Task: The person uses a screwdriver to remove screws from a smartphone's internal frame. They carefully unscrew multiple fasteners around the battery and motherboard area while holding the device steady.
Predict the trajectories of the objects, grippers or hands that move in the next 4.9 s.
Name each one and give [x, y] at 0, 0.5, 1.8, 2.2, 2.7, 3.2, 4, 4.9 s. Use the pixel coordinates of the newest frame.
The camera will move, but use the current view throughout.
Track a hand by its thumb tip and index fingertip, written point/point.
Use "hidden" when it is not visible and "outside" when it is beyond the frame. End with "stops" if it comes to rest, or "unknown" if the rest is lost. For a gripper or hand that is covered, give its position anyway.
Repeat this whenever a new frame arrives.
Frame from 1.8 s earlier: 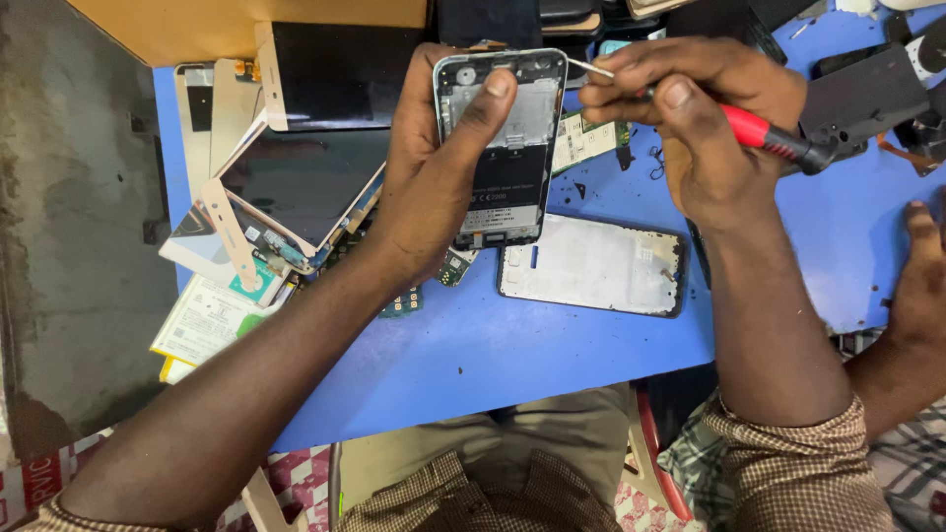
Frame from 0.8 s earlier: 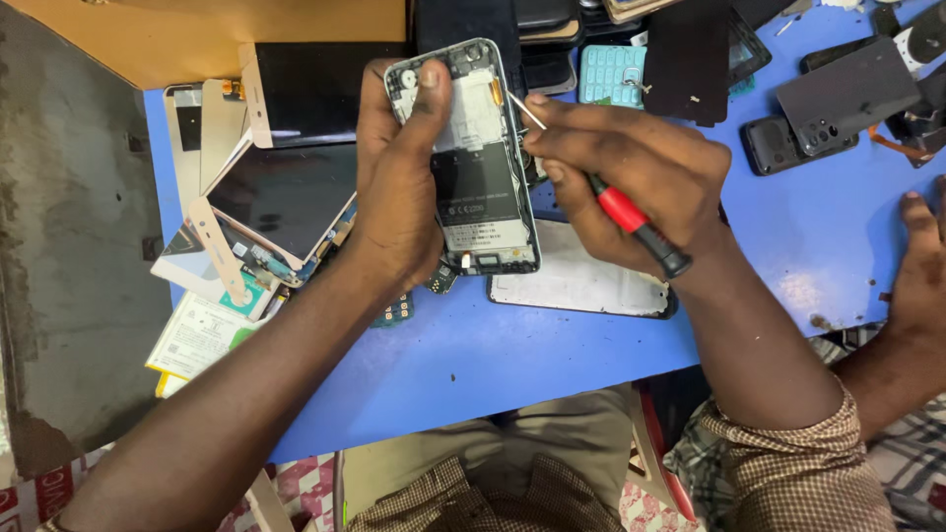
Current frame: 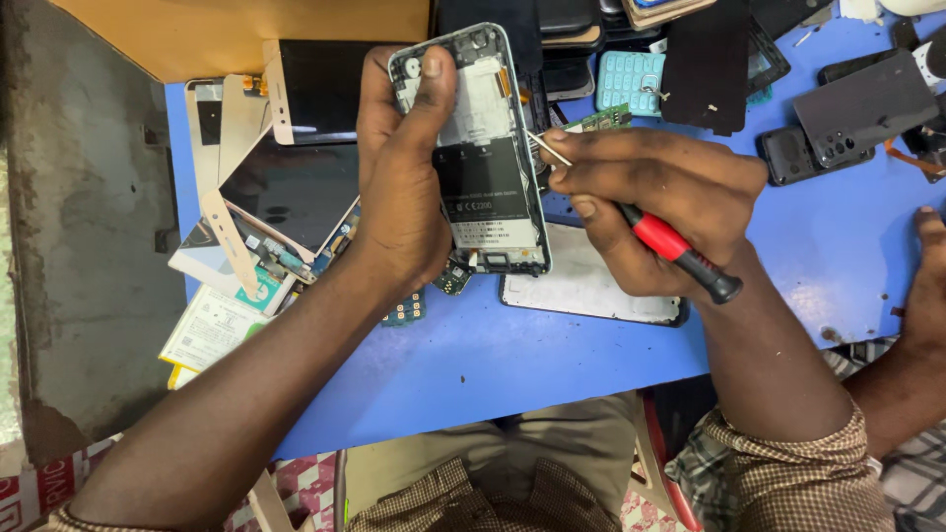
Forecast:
opened smartphone with exposed battery: [476, 152] [462, 139] [435, 113] [440, 129] [445, 141] [447, 131] [464, 154] [458, 153]
red and black screwdriver: [639, 222] [631, 249] [610, 264] [656, 229] [663, 240] [660, 233] [664, 225] [663, 220]
left hand: [433, 56]/[443, 73] [403, 39]/[421, 56] [372, 39]/[376, 42] [369, 40]/[365, 8] [384, 48]/[406, 42] [395, 49]/[402, 51] [403, 42]/[443, 52] [509, 105]/[425, 39]
right hand: [569, 180]/[559, 169] [566, 216]/[558, 199] [554, 211]/[546, 206] [575, 218]/[568, 214] [587, 234]/[573, 230] [570, 216]/[561, 213] [614, 230]/[587, 235] [596, 198]/[566, 199]

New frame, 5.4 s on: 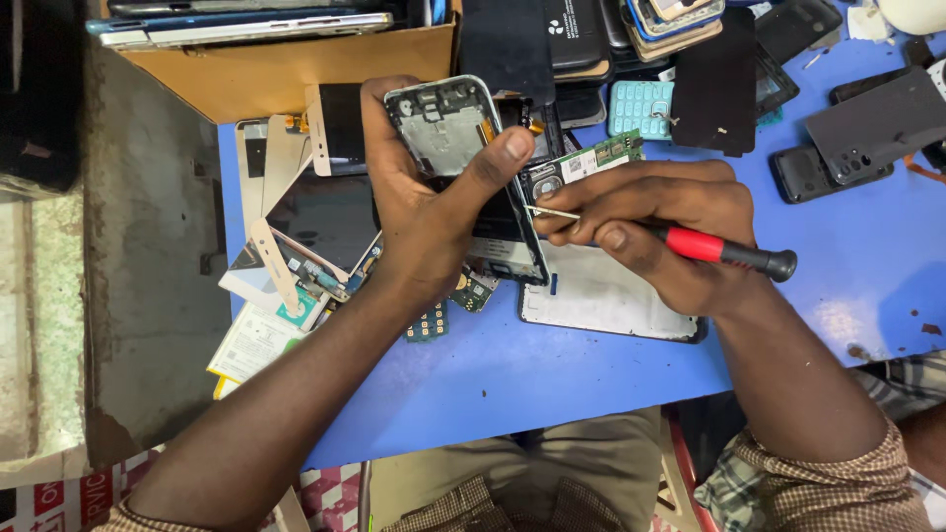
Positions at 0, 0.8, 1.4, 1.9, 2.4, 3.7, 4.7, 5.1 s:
opened smartphone with exposed battery: [473, 180] [475, 183] [491, 196] [497, 186] [497, 185] [528, 191] [510, 177] [507, 149]
red and black screwdriver: [665, 238] [677, 230] [687, 226] [702, 189] [737, 174] [674, 198] [673, 220] [681, 165]
left hand: [519, 139]/[438, 99] [523, 151]/[446, 97] [536, 162]/[476, 110] [542, 158]/[473, 105] [521, 151]/[475, 121] [555, 173]/[515, 146] [518, 134]/[498, 91] [456, 97]/[410, 78]
right hand: [601, 222]/[582, 226] [616, 214]/[591, 219] [625, 227]/[602, 237] [714, 166]/[641, 178] [806, 103]/[649, 195] [606, 175]/[609, 154] [595, 201]/[597, 184] [622, 176]/[626, 134]

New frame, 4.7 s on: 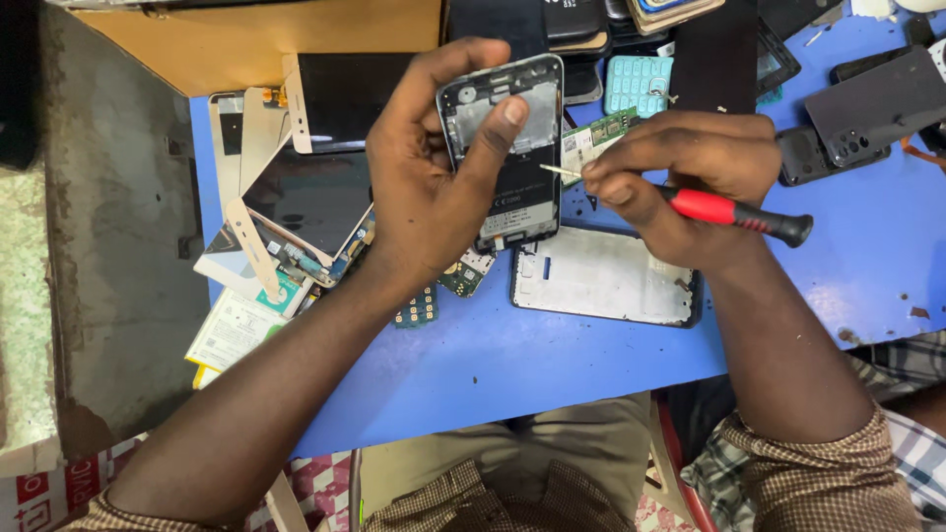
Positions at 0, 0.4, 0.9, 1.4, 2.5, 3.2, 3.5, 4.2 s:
opened smartphone with exposed battery: [507, 154] [504, 124] [497, 127] [456, 135] [449, 133] [435, 138] [430, 139] [428, 132]
red and black screwdriver: [677, 199] [686, 141] [660, 127] [630, 159] [621, 169] [630, 231] [617, 244] [589, 278]
left hand: [516, 107]/[495, 61] [450, 66]/[400, 46] [521, 166]/[506, 17] [438, 99]/[516, 66] [308, 72]/[504, 109] [329, 38]/[462, 77] [348, 39]/[492, 100] [369, 48]/[493, 89]
right hand: [597, 179]/[598, 162] [624, 154]/[628, 108] [622, 134]/[629, 124] [578, 195]/[597, 166] [563, 204]/[583, 170] [581, 238]/[571, 242] [566, 244]/[550, 249] [540, 269]/[517, 265]

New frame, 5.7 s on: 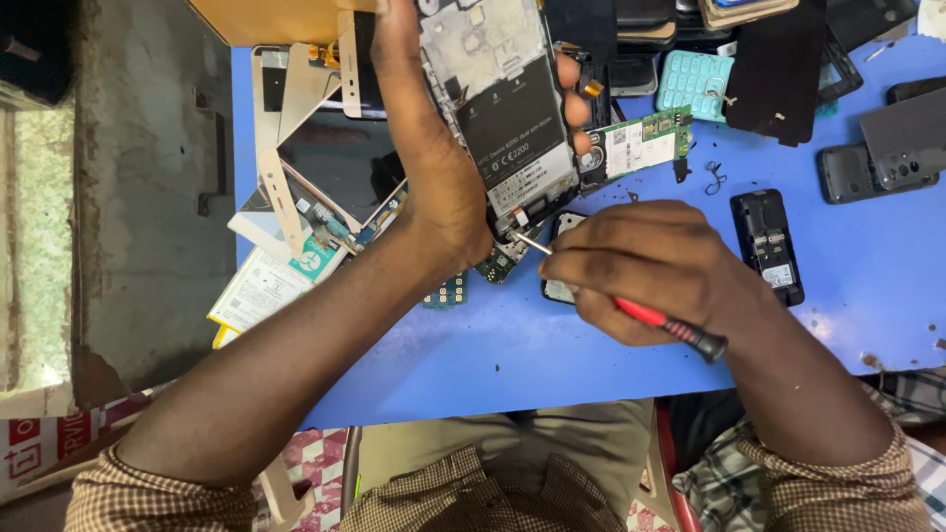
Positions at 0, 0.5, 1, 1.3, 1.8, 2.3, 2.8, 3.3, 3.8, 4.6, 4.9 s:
opened smartphone with exposed battery: [498, 103] [497, 97] [523, 107] [515, 116] [599, 178] [577, 212] [569, 205] [558, 197] [560, 196] [551, 196] [552, 197]
red and black screwdriver: [621, 301] [610, 316] [634, 280] [688, 240] [799, 178] [756, 204] [749, 212] [660, 245] [659, 236] [649, 249] [647, 249]
left hand: [366, 1]/[536, 35] [344, 2]/[541, 55] [387, 21]/[570, 73] [465, 31]/[549, 61] [522, 45]/[673, 123] [531, 102]/[643, 169] [524, 98]/[635, 165] [534, 96]/[619, 147] [537, 88]/[630, 152] [521, 88]/[611, 147] [522, 91]/[610, 149]
right hand: [572, 281]/[553, 268] [561, 285]/[549, 271] [572, 277]/[562, 266] [591, 267]/[632, 201] [759, 145]/[748, 99] [685, 182]/[676, 155] [686, 176]/[680, 164] [599, 224]/[599, 198] [592, 216]/[589, 195] [586, 236]/[580, 218] [582, 237]/[578, 222]

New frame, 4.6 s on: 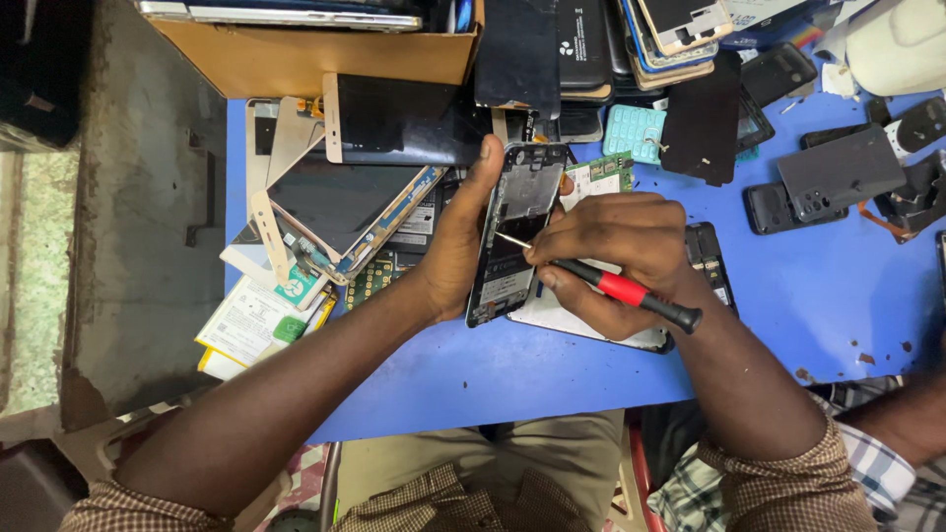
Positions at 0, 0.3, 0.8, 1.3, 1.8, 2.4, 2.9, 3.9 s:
opened smartphone with exposed battery: [514, 232] [515, 232] [516, 229] [746, 310] [685, 252] [574, 179] [544, 170] [468, 201]
red and black screwdriver: [600, 279] [598, 279] [600, 283] [851, 329] [772, 277] [666, 193] [684, 217] [661, 297]
left hand: [482, 138]/[568, 187] [484, 141]/[566, 188] [486, 152]/[557, 184] [785, 261]/[767, 233] [682, 216]/[666, 185] [549, 216]/[498, 142] [523, 222]/[530, 158] [381, 133]/[527, 166]
right hand: [545, 269]/[538, 252] [542, 270]/[537, 256] [536, 269]/[529, 252] [854, 343]/[843, 325] [709, 305]/[743, 254] [651, 204]/[612, 166] [623, 182]/[593, 152] [596, 279]/[589, 254]

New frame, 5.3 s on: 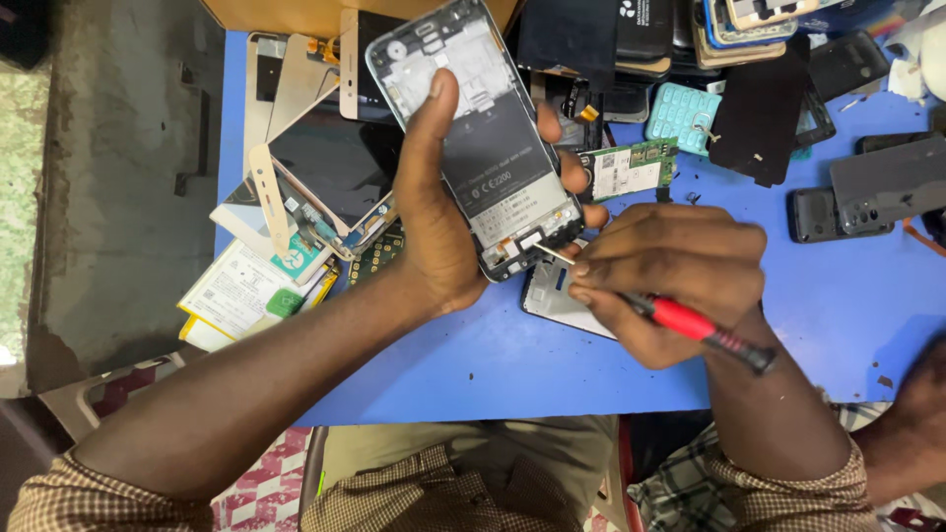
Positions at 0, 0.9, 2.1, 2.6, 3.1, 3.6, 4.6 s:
opened smartphone with exposed battery: [477, 140] [474, 138] [451, 108] [541, 160] [553, 174] [550, 186] [575, 185]
red and black screwdriver: [658, 307] [640, 323] [716, 268] [735, 263] [745, 262] [729, 290] [721, 292]
left hand: [426, 68]/[548, 132] [406, 54]/[541, 124] [412, 39]/[540, 102] [440, 102]/[617, 180] [457, 105]/[628, 193] [460, 96]/[621, 152] [499, 94]/[628, 177]
right hand: [574, 278]/[584, 269] [555, 274]/[564, 272] [642, 235]/[651, 224] [673, 226]/[678, 192] [678, 213]/[691, 193] [656, 237]/[670, 219] [675, 259]/[691, 218]

